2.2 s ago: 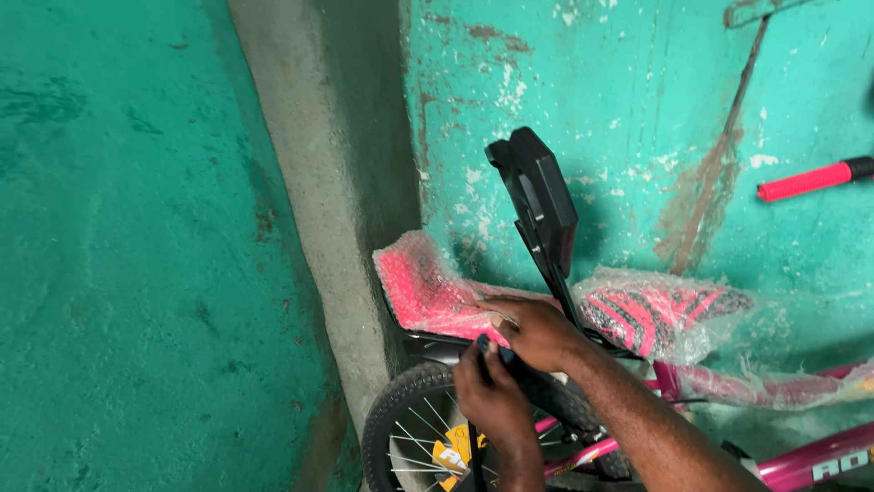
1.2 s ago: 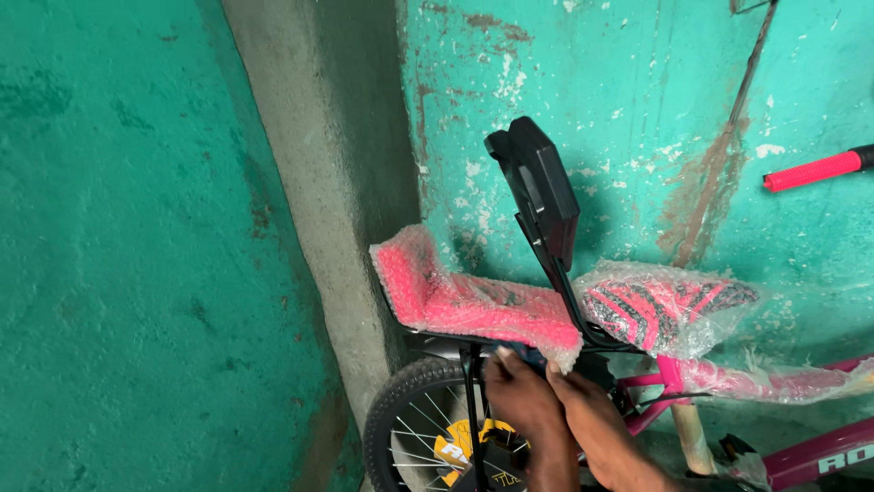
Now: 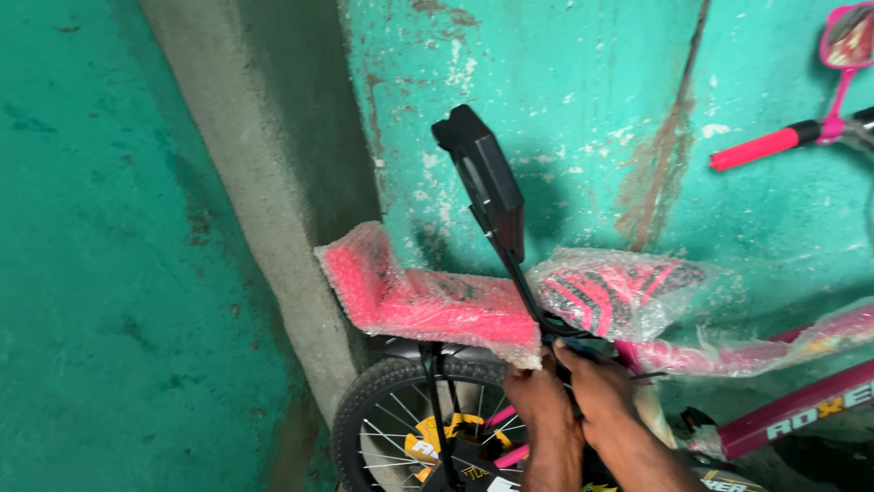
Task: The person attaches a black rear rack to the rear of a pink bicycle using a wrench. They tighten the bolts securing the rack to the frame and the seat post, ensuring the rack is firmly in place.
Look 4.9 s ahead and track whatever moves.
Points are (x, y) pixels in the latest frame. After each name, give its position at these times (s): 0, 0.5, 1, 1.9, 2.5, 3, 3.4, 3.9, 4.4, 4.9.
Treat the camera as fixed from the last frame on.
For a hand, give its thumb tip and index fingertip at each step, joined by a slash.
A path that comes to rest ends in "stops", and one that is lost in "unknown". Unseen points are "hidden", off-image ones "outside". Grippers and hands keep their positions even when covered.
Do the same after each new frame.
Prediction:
dark blue cloth: (580, 347) (574, 341) (544, 339) (555, 335) (584, 350) (536, 330) (600, 348) (600, 340) (556, 345) (583, 353)
left hand: (548, 351)/(550, 348) (557, 357)/(537, 333) (541, 363)/(529, 340) (569, 364)/(538, 320) (590, 361)/(577, 339) (586, 347)/(563, 333) (607, 365)/(588, 332) (603, 355)/(589, 330) (559, 358)/(536, 334) (582, 360)/(568, 347)
right hand: (562, 349)/(563, 354) (565, 362)/(557, 374) (558, 383)/(551, 356) (566, 374)/(560, 343) (600, 367)/(584, 346) (599, 362)/(572, 347) (628, 357)/(603, 344) (600, 362)/(594, 344) (567, 377)/(563, 357) (593, 363)/(591, 343)

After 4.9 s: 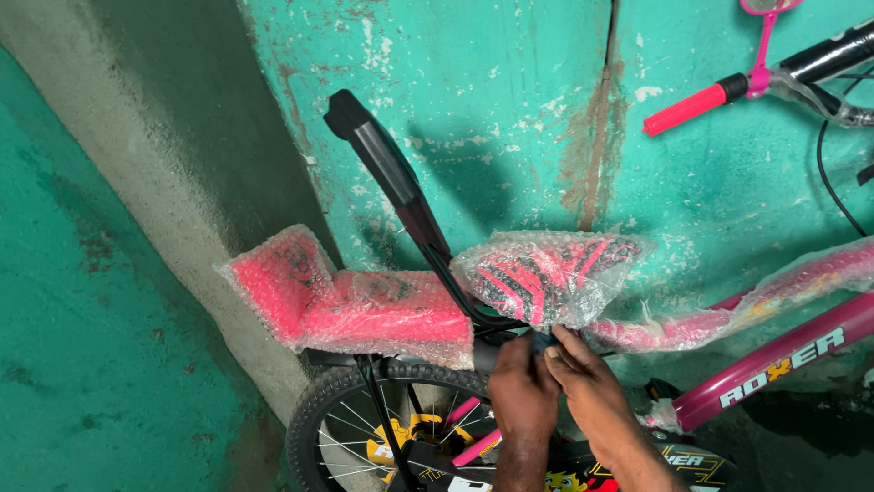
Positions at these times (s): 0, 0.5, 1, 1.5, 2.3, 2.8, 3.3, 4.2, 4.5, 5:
dark blue cloth: (541, 342) (504, 334) (494, 338) (503, 343) (512, 338) (526, 337) hidden hidden hidden hidden
left hand: (539, 349)/(526, 337) (496, 335)/(476, 335) (488, 330)/(489, 330) (509, 352)/(485, 357) (513, 342)/(513, 338) (503, 349)/(485, 337) (490, 366)/(483, 354) (444, 377)/(433, 363) (493, 362)/(492, 336) (492, 352)/(489, 338)
right hand: (551, 352)/(551, 328) (525, 364)/(522, 335) (538, 366)/(536, 348) (542, 364)/(542, 343) (537, 363)/(539, 337) (557, 363)/(565, 342) (521, 407)/(497, 345) (521, 414)/(498, 344) (523, 412)/(504, 345) (523, 409)/(503, 353)

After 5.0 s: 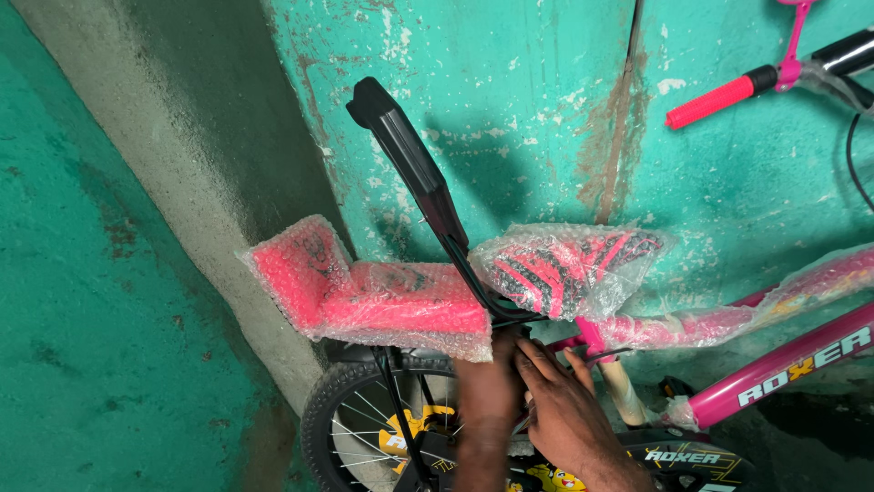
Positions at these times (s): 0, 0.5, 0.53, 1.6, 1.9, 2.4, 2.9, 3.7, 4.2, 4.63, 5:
dark blue cloth: hidden hidden hidden (583, 354) (613, 335) (583, 346) (618, 255) (629, 250) (645, 288) (661, 322) (663, 320)
left hand: (509, 348)/(506, 335) (450, 343)/(436, 340) (446, 345)/(432, 344) (611, 400)/(622, 370) (616, 372)/(599, 324) (585, 358)/(579, 338) (615, 271)/(595, 232) (607, 260)/(595, 237) (610, 262)/(596, 237) (610, 277)/(596, 240) (677, 350)/(660, 319)
right hand: (539, 406)/(520, 350) (549, 408)/(528, 336) (549, 407)/(528, 336) (619, 350)/(607, 339) (608, 338)/(597, 336) (593, 353)/(586, 335) (629, 283)/(628, 252) (631, 232)/(610, 234) (642, 314)/(636, 311) (664, 335)/(661, 326) (675, 352)/(661, 328)

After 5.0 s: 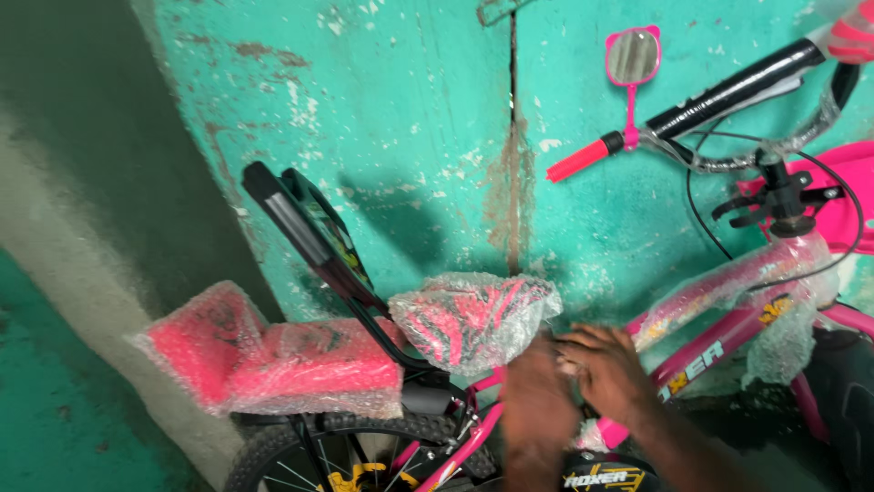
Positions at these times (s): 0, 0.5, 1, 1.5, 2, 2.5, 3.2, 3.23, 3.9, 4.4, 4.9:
dark blue cloth: (560, 343) (585, 337) (611, 330) (571, 357) (537, 370) (509, 397) (492, 404) (491, 404) (472, 412) (454, 421) (493, 403)
left hand: (570, 370)/(555, 343) (559, 371)/(540, 347) (556, 373)/(546, 345) (558, 375)/(549, 347) (526, 376)/(525, 354) (506, 415)/(494, 382) (528, 404)/(520, 385) (530, 407)/(522, 389) (478, 418)/(475, 401) (450, 442)/(454, 432) (493, 401)/(493, 398)
right hand: (573, 370)/(560, 350) (607, 352)/(588, 335) (647, 362)/(611, 319) (608, 383)/(575, 344) (543, 388)/(541, 384) (513, 414)/(507, 422) (536, 390)/(525, 400) (535, 389)/(524, 398) (492, 404)/(489, 424) (492, 402)/(496, 425) (499, 413)/(491, 418)

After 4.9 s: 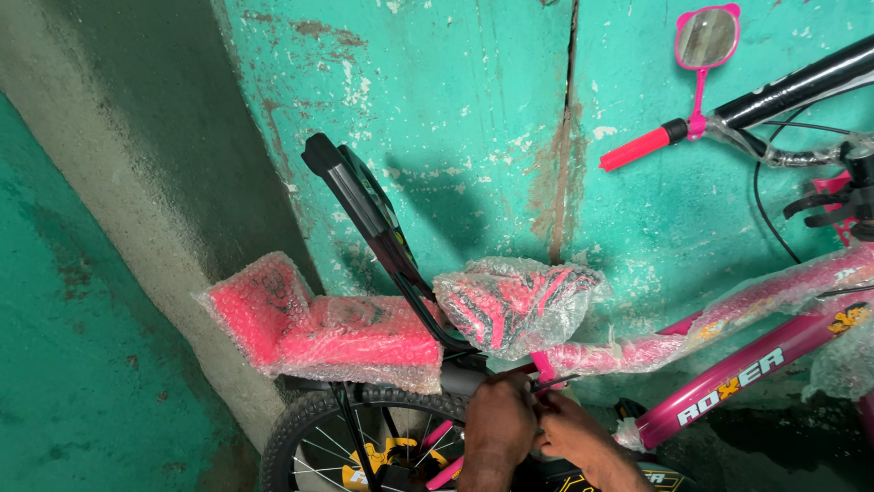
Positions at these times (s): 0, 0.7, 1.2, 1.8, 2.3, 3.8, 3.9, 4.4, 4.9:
dark blue cloth: (526, 392) (531, 380) (528, 365) (490, 362) (529, 362) (531, 391) (530, 384) (529, 419) (538, 415)
left hand: (525, 390)/(526, 388) (520, 377)/(525, 370) (537, 368)/(528, 363) (537, 371)/(518, 364) (522, 360)/(514, 361) (527, 411)/(511, 404) (518, 406)/(504, 400) (494, 393)/(489, 400) (481, 391)/(476, 394)
right hand: (530, 404)/(520, 408) (542, 400)/(539, 409) (549, 376)/(534, 358) (561, 391)/(542, 347) (556, 378)/(542, 350) (545, 395)/(542, 400) (534, 392)/(526, 396) (517, 429)/(516, 415) (541, 445)/(530, 437)

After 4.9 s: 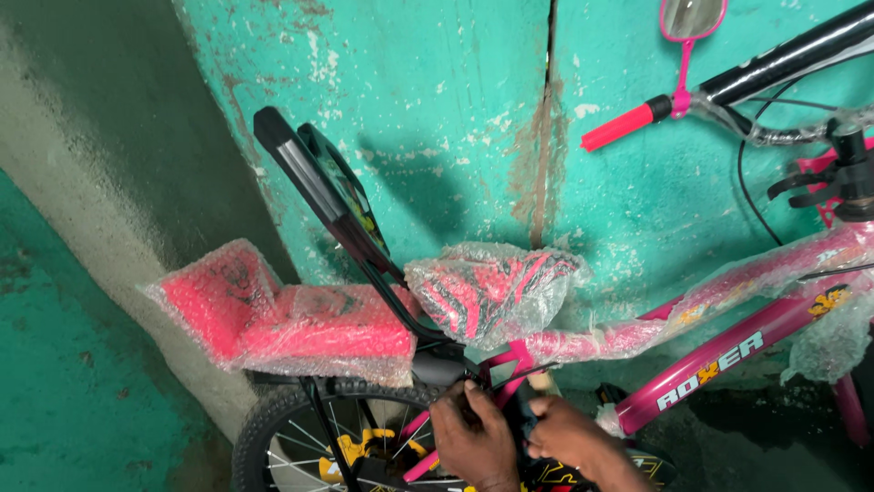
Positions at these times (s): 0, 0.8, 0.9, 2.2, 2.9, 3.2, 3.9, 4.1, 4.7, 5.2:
dark blue cloth: (529, 405) (550, 373) (550, 374) (562, 400) (561, 435) (570, 442) (547, 446) (565, 457) hidden hidden
left hand: (469, 383)/(464, 385) (561, 390)/(530, 380) (551, 383)/(535, 386) (560, 416)/(546, 406) (562, 456)/(557, 425) (566, 460)/(570, 439) (526, 467)/(534, 452) (560, 465)/(562, 447) (511, 467)/(522, 451) (504, 468)/(503, 459)
right hand: (532, 435)/(521, 426) (562, 380)/(557, 381) (560, 385)/(556, 381) (559, 403)/(576, 392) (578, 442)/(582, 447) (580, 433)/(584, 438) (561, 441)/(561, 439) (563, 438)/(566, 436) (535, 449)/(532, 442) (520, 445)/(521, 445)

